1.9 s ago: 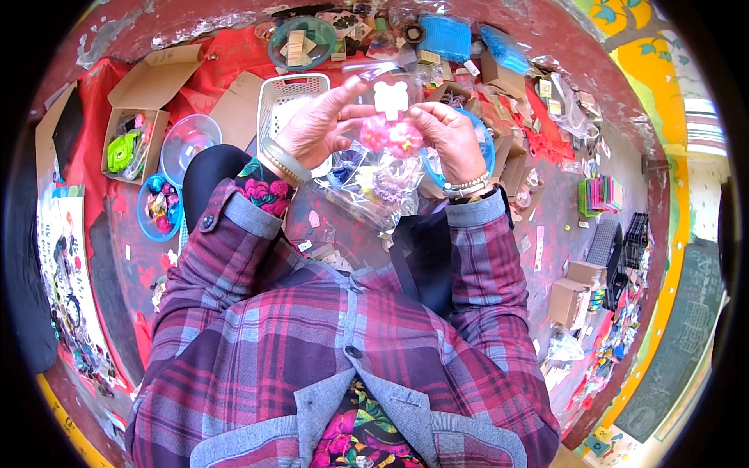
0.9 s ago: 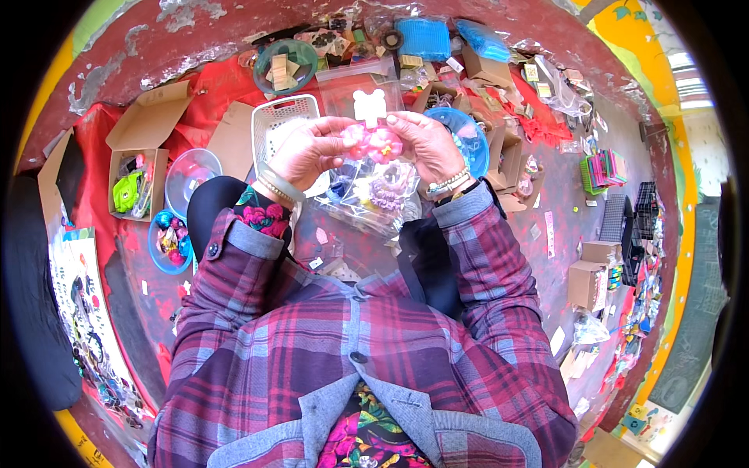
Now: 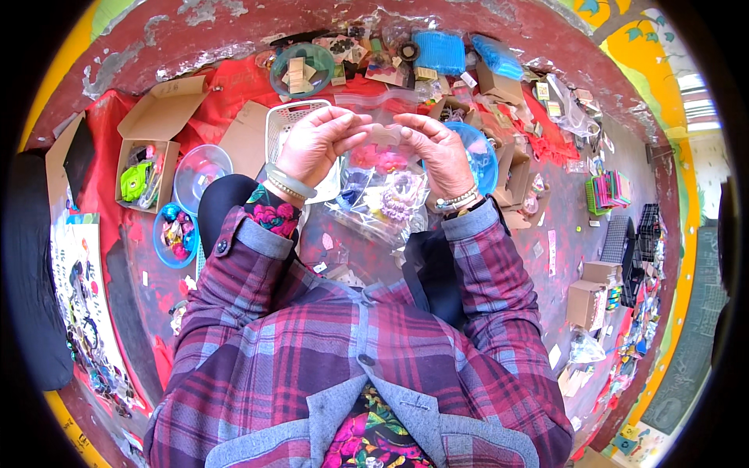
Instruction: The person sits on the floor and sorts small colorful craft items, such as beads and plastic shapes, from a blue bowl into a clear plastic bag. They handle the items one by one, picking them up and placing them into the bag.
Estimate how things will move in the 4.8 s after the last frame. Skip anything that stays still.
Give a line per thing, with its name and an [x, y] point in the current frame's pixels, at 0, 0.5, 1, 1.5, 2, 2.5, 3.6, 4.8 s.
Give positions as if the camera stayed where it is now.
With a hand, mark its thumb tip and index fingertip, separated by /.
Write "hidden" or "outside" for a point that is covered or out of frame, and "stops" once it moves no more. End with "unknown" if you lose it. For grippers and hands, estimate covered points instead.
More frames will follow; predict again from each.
clear bag with pink flower hair ties on a white card: [379, 145] [378, 138] [371, 158] [371, 166] [378, 148] [367, 147] [372, 154] [379, 161]
thin clear adhesive backing strip: hidden hidden hidden hidden [416, 126] [529, 218] hidden hidden
left hand: [344, 114]/[356, 112] [339, 113]/[358, 113] [369, 142]/[382, 131] [372, 151]/[381, 137] [358, 133]/[372, 128] [338, 117]/[354, 113] [346, 119]/[361, 117] [350, 125]/[367, 121]
right hand: [409, 128]/[400, 120] [428, 115]/[427, 107] [382, 140]/[381, 127] [385, 141]/[390, 137] [447, 112]/[443, 111] [559, 221]/[557, 219] [490, 326]/[493, 323] [545, 294]/[548, 298]

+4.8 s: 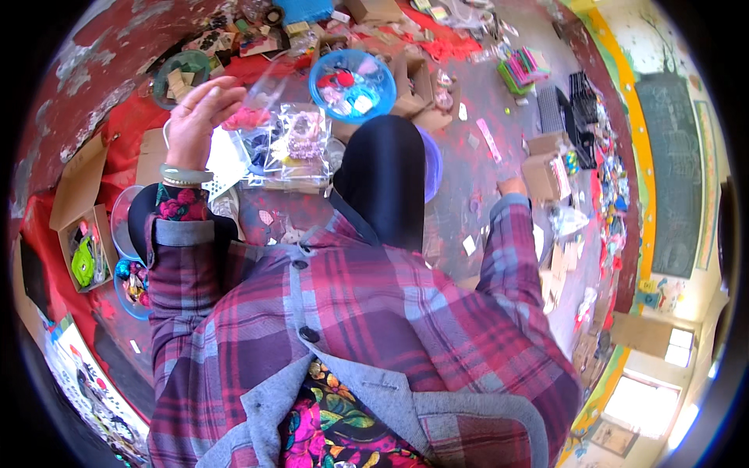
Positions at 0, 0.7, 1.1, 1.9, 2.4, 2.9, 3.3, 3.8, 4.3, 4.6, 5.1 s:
clear bag with pink flower hair ties on a white card: [253, 108] [246, 108] [250, 107] [254, 119] [251, 111] [252, 98] [257, 119] [244, 111] [215, 90] [243, 112] [289, 136]
left hand: [214, 89]/[229, 80] [212, 97]/[230, 88] [227, 93]/[236, 85] [216, 97]/[229, 87] [223, 95]/[227, 83] [235, 105]/[238, 79] [253, 110]/[256, 99] [229, 98]/[235, 94] [180, 90]/[190, 84] [197, 90]/[209, 83] [192, 94]/[208, 88]
right hand: [491, 174]/[497, 177] [281, 79]/[277, 73] [293, 72]/[287, 70] [305, 74]/[297, 74] [308, 76]/[297, 77] [284, 87]/[283, 64] [270, 110]/[275, 103] [285, 92]/[289, 88] [295, 77]/[291, 62] [278, 105]/[272, 99] [311, 112]/[305, 115]

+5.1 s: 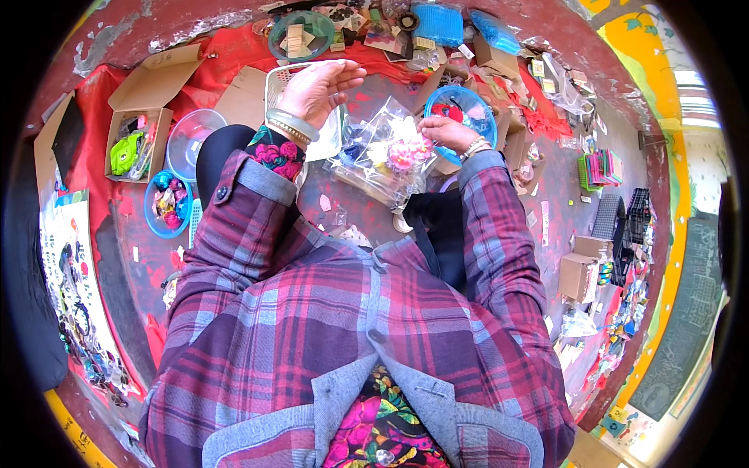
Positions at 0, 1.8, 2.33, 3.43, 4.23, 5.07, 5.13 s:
blue frilly scrunchie on a card: [477, 121] [477, 121] [464, 129] [485, 76] [439, 48] [444, 63] [445, 65]
left hand: [338, 61]/[354, 63] [327, 59]/[332, 74] [332, 63]/[339, 75] [236, 49]/[249, 51] [330, 141]/[327, 133] [327, 126]/[320, 129] [327, 126]/[317, 128]
right hand: [425, 134]/[417, 133] [477, 134]/[477, 133] [452, 143]/[462, 141] [484, 89]/[485, 73] [480, 88]/[476, 72] [470, 89]/[466, 74] [469, 88]/[465, 74]

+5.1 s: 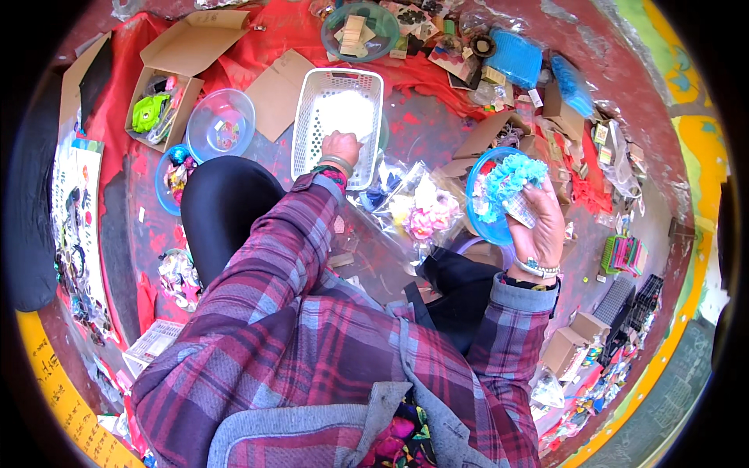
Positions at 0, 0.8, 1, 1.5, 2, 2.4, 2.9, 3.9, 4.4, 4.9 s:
blue frilly scrunchie on a card: [515, 183] [525, 206] [511, 223] stops
clear self-seal plastic bag: hidden hidden [336, 84] [456, 109] [454, 84] [439, 123] [429, 140] [526, 129] [477, 133] [446, 185]
left hand: [362, 145]/[351, 144] [335, 72]/[336, 70] [351, 58]/[343, 51] [360, 86]/[375, 71] [362, 82]/[373, 69] [388, 95]/[392, 72] [386, 88]/[401, 85] [334, 91]/[319, 95] [413, 95]/[433, 99] [438, 178]/[429, 168]
right hand: [530, 186]/[532, 161] [538, 182]/[535, 184] [539, 172]/[533, 167] [507, 140]/[482, 126] [510, 140]/[500, 129] [487, 144]/[478, 141] [489, 136]/[479, 140] [567, 161]/[556, 153] [552, 155]/[535, 132] [464, 188]/[468, 178]

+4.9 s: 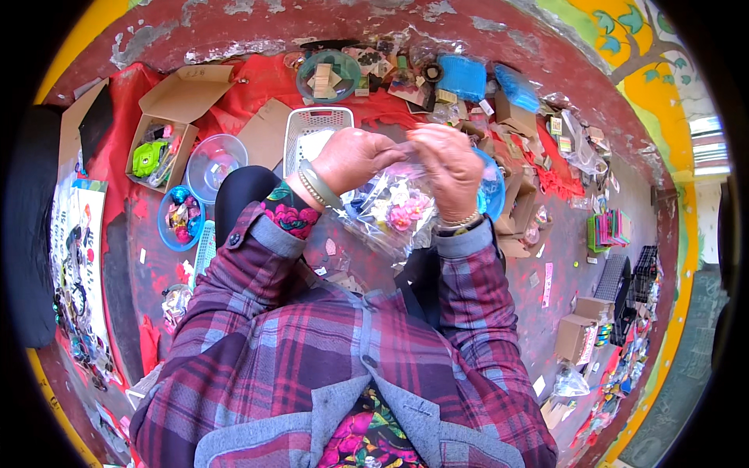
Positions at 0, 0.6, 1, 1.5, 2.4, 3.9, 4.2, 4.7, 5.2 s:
blue frilly scrunchie on a card: [476, 200] [476, 200] [476, 200] [476, 200] [476, 200] [461, 203] [467, 207] [509, 152] [425, 141]
clear self-seal plastic bag: [404, 154] [404, 114] [376, 126] [373, 164] [384, 158] [380, 133] [387, 134] [390, 143] [390, 158]
left hand: [398, 155]/[392, 152] [372, 116]/[394, 117] [367, 125]/[379, 117] [350, 164]/[353, 153] [365, 138]/[369, 127] [356, 123]/[354, 117] [366, 123]/[362, 118] [364, 132]/[364, 132] [375, 142]/[372, 140]
right hand: [415, 147]/[415, 139] [421, 156]/[422, 140] [378, 171]/[374, 155] [373, 169]/[389, 134] [417, 152]/[418, 143] [475, 199]/[468, 188] [481, 205]/[480, 199] [519, 156]/[517, 136] [441, 145]/[445, 127]

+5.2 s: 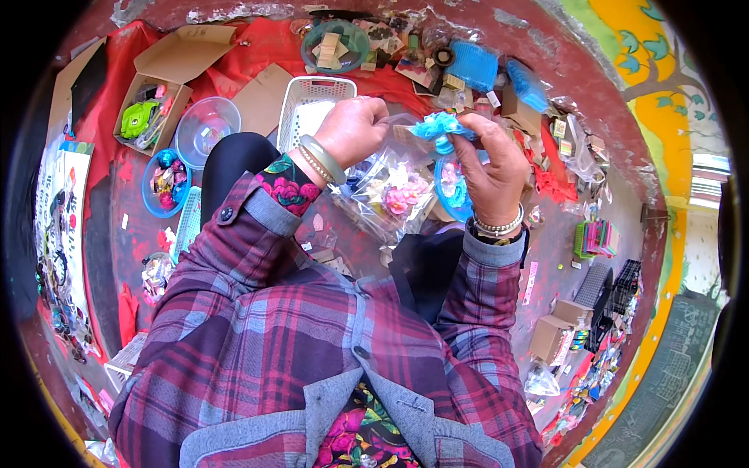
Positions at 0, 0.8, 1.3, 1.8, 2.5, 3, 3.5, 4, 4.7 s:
blue frilly scrunchie on a card: [441, 129] [419, 126] [409, 127] [404, 131] [423, 147] [427, 138] [425, 141] [426, 137] [423, 133]
clear self-seal plastic bag: [398, 140] [403, 139] [401, 143] [396, 146] [411, 158] [418, 152] [423, 143] [418, 144] [416, 142]
left hand: [384, 121]/[381, 119] [392, 121]/[387, 122] [401, 120]/[400, 116] [402, 121]/[402, 121] [406, 134]/[407, 127] [410, 151]/[413, 137] [405, 129]/[414, 127] stops
right hand: [459, 136]/[467, 119] [443, 138]/[439, 117] [425, 141]/[420, 120] [411, 148]/[410, 139] [410, 159]/[413, 133] [419, 149]/[420, 138] [443, 143]/[430, 134] [437, 146]/[445, 132] [440, 138]/[445, 139]

